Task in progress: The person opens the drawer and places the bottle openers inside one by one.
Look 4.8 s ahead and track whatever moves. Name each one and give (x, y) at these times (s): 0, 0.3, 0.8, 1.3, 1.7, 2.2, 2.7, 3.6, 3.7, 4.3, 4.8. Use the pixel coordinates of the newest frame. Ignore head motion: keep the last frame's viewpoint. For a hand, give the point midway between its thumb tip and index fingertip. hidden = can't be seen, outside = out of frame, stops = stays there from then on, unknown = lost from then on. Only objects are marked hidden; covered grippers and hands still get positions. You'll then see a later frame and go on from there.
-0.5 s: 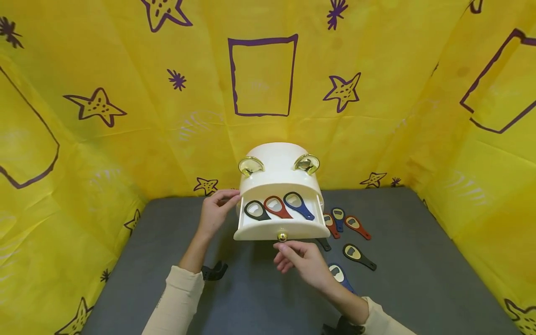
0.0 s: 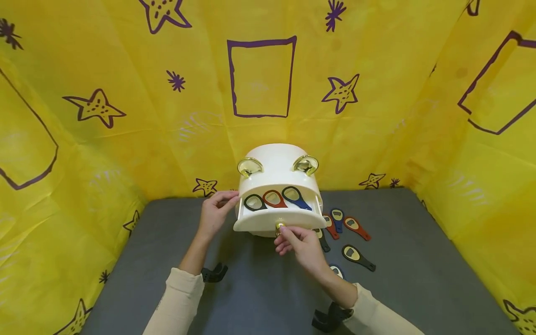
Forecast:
white arched drawer with gold knob: (280, 215) (279, 205) (278, 198) stops
white rectangular drawer with gold knob: hidden (270, 219) (270, 219) (270, 219) (278, 217) (278, 219) (280, 229) (280, 236) stops
right hand: (274, 235) (272, 220) (272, 209) (278, 217) (275, 223) (274, 226) (277, 249) (277, 263) (277, 263) (281, 267) (316, 260)

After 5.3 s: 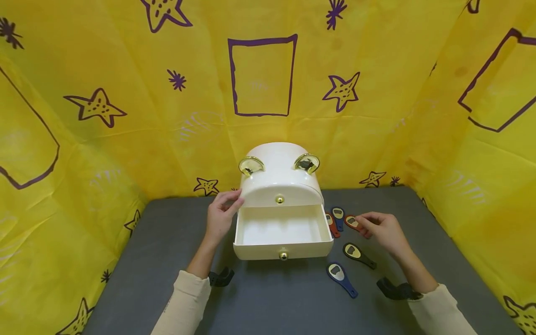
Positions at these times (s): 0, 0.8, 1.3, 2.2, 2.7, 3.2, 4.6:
red bottle opener: (355, 224) (357, 225) (357, 224) (357, 225) (357, 224) (360, 217) (351, 183)
right hand: (355, 221) (362, 230) (361, 232) (359, 233) (360, 232) (363, 224) (354, 191)

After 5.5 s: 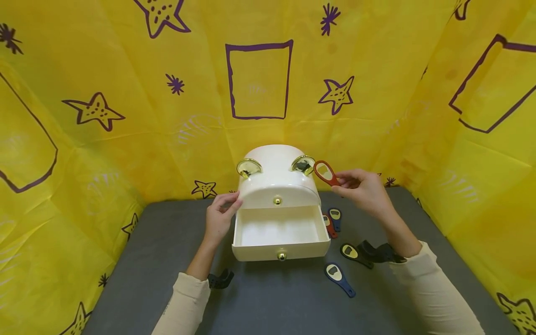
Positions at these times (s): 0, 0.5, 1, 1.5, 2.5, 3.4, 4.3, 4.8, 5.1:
red bottle opener: (327, 175) (312, 182) (290, 193) (266, 216) (256, 223) (254, 233) stops
right hand: (333, 184) (317, 190) (295, 202) (271, 224) (259, 232) (250, 233) (317, 211) (336, 217) (344, 227)

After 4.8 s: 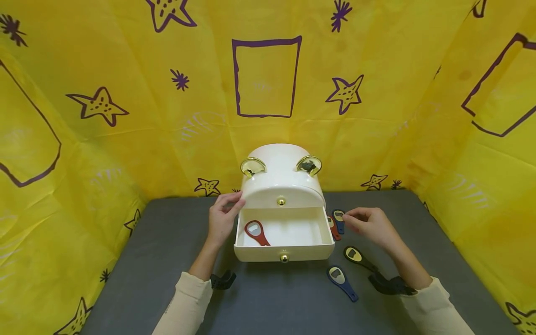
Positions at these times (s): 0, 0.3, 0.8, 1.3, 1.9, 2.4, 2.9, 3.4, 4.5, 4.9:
black bottle opener: (358, 258) (358, 258) (358, 258) (358, 256) (358, 257) (356, 256) (357, 252) (357, 239) (353, 217) (349, 213)
right hand: (342, 219) (349, 230) (355, 244) (359, 258) (362, 266) (360, 265) (361, 261) (361, 248) (357, 224) (353, 219)

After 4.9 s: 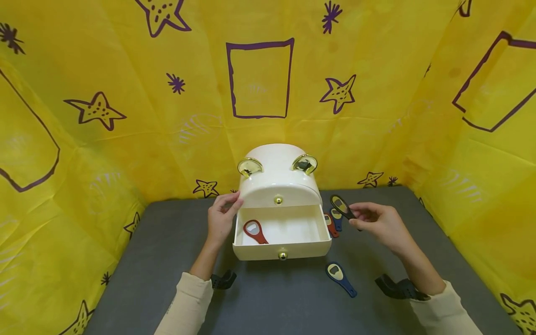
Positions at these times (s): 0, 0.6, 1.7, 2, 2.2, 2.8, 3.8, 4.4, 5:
black bottle opener: (344, 209) (334, 203) (292, 209) (283, 220) (280, 224) (278, 230) stops
right hand: (348, 216) (339, 210) (297, 217) (288, 227) (285, 231) (283, 235) (325, 222) (339, 244) (339, 269)

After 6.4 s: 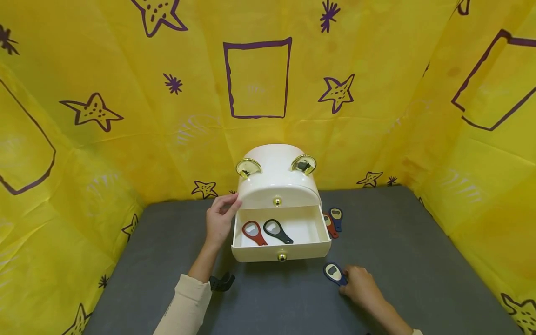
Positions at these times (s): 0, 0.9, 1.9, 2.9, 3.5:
blue bottle opener: (337, 275) (349, 241) (320, 217) (295, 224) (294, 228)
right hand: (344, 290) (353, 252) (324, 224) (301, 233) (301, 231)

